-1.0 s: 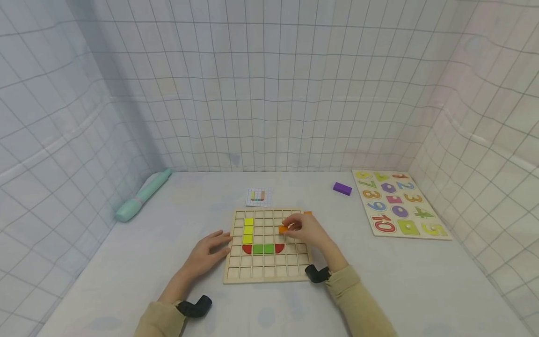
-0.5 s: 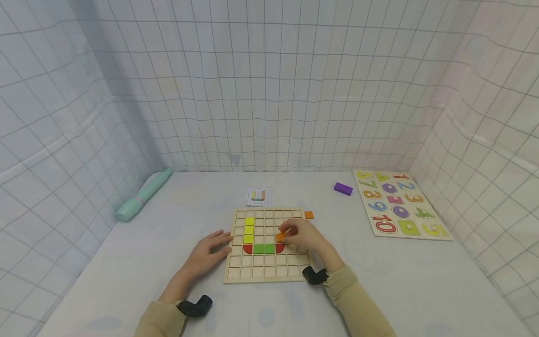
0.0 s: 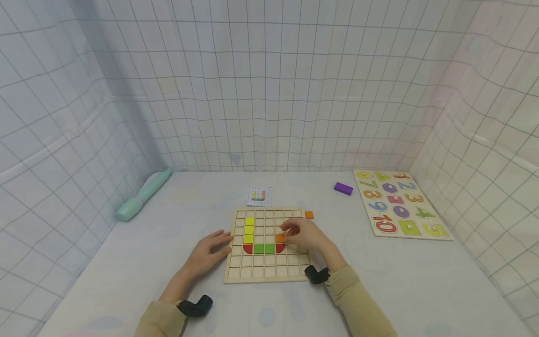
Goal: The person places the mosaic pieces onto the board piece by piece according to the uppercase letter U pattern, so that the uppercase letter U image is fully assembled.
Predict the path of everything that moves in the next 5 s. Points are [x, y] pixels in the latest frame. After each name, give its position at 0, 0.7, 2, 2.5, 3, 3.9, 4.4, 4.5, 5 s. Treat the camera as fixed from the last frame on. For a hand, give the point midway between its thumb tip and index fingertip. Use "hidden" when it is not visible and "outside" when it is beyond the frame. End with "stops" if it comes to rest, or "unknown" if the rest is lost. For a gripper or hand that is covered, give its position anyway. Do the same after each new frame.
right hand: [274, 235] [288, 219] [306, 222] [307, 226] [306, 229] [308, 231] [310, 231] [310, 232] [306, 227]

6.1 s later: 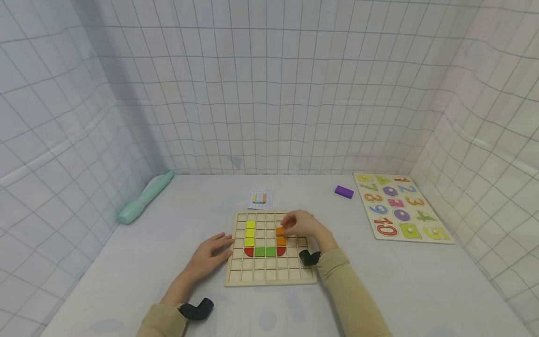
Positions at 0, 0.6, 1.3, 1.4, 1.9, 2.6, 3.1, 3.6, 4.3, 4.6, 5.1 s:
orange square mosaic tile: [310, 218] [310, 218] [310, 218] [310, 218] [310, 218] [310, 218] [311, 218] [311, 216] [307, 212] [299, 210] [286, 212]
right hand: [274, 231] [275, 228] [291, 205] [293, 205] [301, 209] [303, 217] [304, 217] [305, 215] [300, 211] [292, 208] [279, 211]

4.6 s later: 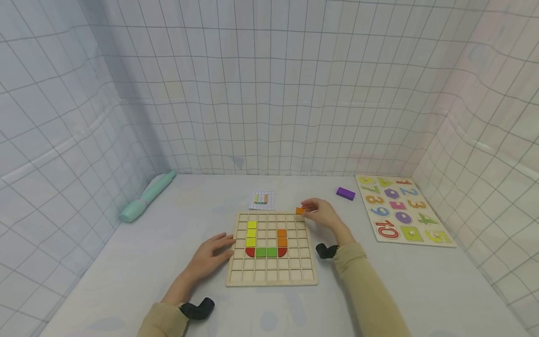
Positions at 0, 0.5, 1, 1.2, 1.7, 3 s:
orange square mosaic tile: [301, 211] [287, 213] [282, 220] [281, 221] stops
right hand: [293, 209] [280, 211] [274, 218] stops

